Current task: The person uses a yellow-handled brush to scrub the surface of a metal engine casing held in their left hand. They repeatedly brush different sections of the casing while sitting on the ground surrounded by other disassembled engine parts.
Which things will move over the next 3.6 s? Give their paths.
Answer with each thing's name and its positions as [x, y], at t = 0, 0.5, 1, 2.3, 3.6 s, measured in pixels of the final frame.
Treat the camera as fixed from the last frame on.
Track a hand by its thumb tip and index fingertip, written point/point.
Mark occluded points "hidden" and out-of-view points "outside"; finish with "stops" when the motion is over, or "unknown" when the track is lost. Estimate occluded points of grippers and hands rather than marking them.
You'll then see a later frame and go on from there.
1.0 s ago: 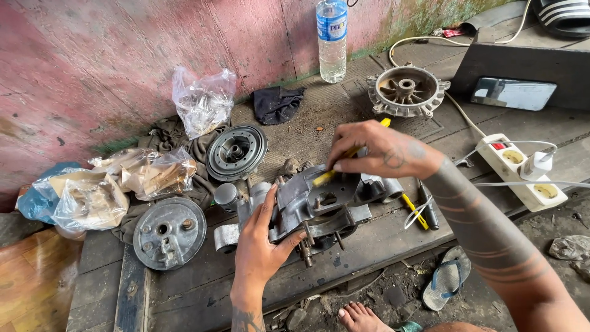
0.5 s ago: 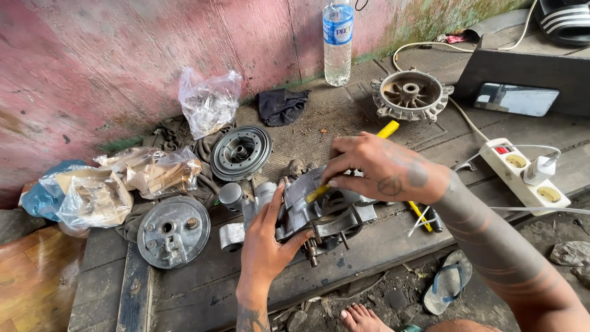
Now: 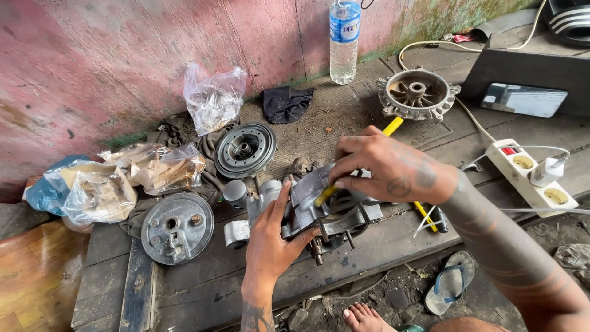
yellow-handled brush: [360, 160] [375, 141] [369, 150] [406, 180] [375, 184]
right hand: [340, 186]/[334, 177] [353, 173]/[349, 166] [355, 162]/[349, 166] [376, 182]/[354, 182] [348, 183]/[332, 180]

